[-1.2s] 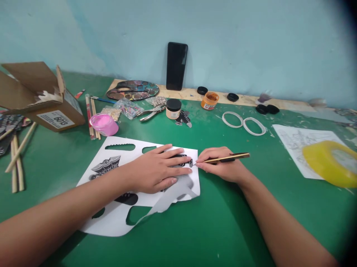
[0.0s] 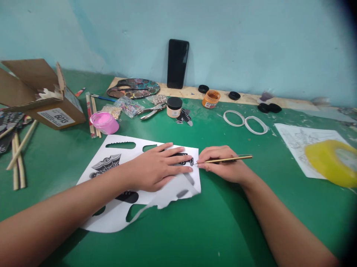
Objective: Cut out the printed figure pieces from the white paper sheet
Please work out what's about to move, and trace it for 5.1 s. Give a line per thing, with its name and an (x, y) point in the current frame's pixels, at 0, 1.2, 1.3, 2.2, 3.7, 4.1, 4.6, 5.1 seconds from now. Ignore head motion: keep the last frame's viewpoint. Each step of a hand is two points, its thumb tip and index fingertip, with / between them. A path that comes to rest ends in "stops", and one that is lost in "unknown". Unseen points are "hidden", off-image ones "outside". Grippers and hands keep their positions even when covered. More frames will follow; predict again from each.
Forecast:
white paper sheet with printed figure: (139, 181) (139, 209) (147, 219) (211, 210) (202, 206) stops
gold craft knife: (226, 159) (205, 176) (206, 172) (217, 137) (204, 140) stops
left hand: (175, 180)/(193, 171) (179, 178)/(179, 158) (179, 181)/(175, 159) (205, 185)/(199, 169) (191, 173)/(182, 154) stops
right hand: (199, 165)/(198, 167) (188, 184)/(191, 168) (193, 184)/(193, 167) (187, 142)/(185, 144) (180, 147)/(180, 149) (181, 148)/(181, 149) stops

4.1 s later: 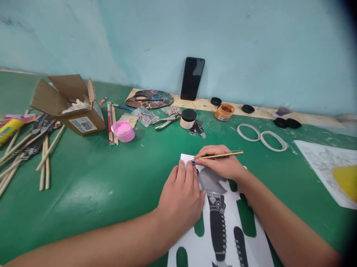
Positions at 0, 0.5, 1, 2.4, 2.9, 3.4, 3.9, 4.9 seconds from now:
white paper sheet with printed figure: (218, 228) (218, 228) (218, 229) (218, 229) (218, 229) (215, 233) (165, 208) (150, 173)
gold craft knife: (220, 155) (221, 155) (222, 156) (226, 155) (233, 152) (228, 156) (221, 152) (228, 152)
left hand: (204, 189)/(196, 167) (204, 189)/(196, 166) (205, 189)/(196, 166) (205, 189)/(196, 166) (205, 189)/(196, 168) (217, 216)/(199, 174) (173, 187)/(185, 174) (194, 172)/(197, 156)
right hand: (195, 161)/(195, 162) (197, 160)/(197, 161) (197, 159)/(197, 161) (201, 160)/(202, 162) (206, 149)/(208, 152) (204, 149)/(205, 152) (204, 150)/(207, 157) (202, 156)/(203, 161)

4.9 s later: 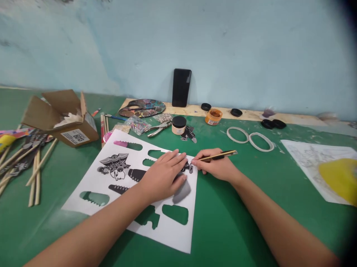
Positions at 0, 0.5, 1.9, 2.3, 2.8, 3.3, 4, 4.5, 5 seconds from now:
white paper sheet with printed figure: (142, 182) (141, 182) hidden (140, 181) (140, 181) (140, 185) (141, 192) (143, 196) (150, 188)
gold craft knife: (216, 156) (216, 158) (217, 159) (217, 160) (218, 160) (219, 160) (218, 158) (217, 162) (223, 172)
right hand: (192, 162)/(194, 166) (192, 163)/(194, 166) (193, 164)/(193, 167) (194, 164)/(195, 167) (195, 164)/(196, 167) (196, 164)/(198, 168) (193, 156)/(194, 158) (192, 156)/(193, 159) (201, 168)/(201, 172)

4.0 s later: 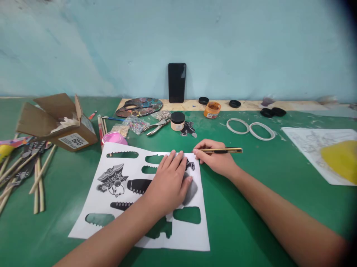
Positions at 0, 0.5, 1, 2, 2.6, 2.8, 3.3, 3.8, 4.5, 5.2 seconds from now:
white paper sheet with printed figure: (145, 190) (148, 194) (154, 186) (172, 161) (170, 161) (171, 160) (170, 160) (170, 161) (186, 160) (186, 159)
gold craft knife: (220, 151) (219, 154) (225, 163) (233, 196) (231, 198) (230, 198) (232, 204) (233, 204) (233, 206) (235, 209)
left hand: (190, 177)/(187, 158) (193, 184)/(186, 158) (206, 207)/(195, 173) (191, 201)/(209, 186) (192, 204)/(205, 183) (192, 204)/(205, 183) (192, 204)/(205, 183) (191, 204)/(205, 184) (192, 199)/(202, 186) (191, 206)/(204, 180)
right hand: (194, 150)/(196, 152) (194, 150)/(194, 153) (203, 161)/(204, 165) (202, 206)/(205, 211) (202, 205)/(203, 211) (201, 206)/(202, 211) (204, 209)/(203, 213) stops

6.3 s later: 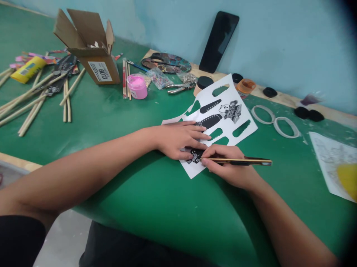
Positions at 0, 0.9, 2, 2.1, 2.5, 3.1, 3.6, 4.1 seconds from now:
white paper sheet with printed figure: (208, 125) (213, 130) (212, 130) (212, 130) (211, 130) (202, 129) (199, 126) (201, 124)
gold craft knife: (237, 161) (232, 163) (230, 167) (230, 167) (230, 167) (231, 172) stops
right hand: (205, 161)/(204, 163) (201, 162)/(200, 165) stops

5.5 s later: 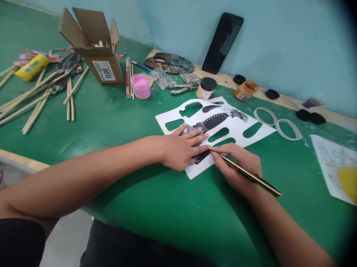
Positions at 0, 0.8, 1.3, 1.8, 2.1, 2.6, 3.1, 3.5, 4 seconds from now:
white paper sheet with printed figure: (210, 126) (236, 155) stops
gold craft knife: (246, 173) (230, 166) (227, 166) (226, 169) (226, 172) (226, 175) (228, 171) (229, 169) (230, 169)
left hand: (196, 161)/(209, 146) (189, 156)/(206, 149) stops
right hand: (215, 155)/(212, 154) (199, 158)/(197, 162) (199, 158)/(196, 161) (199, 158)/(196, 163) (198, 159)/(196, 165) (197, 162)/(196, 167) (198, 162)/(195, 164) stops

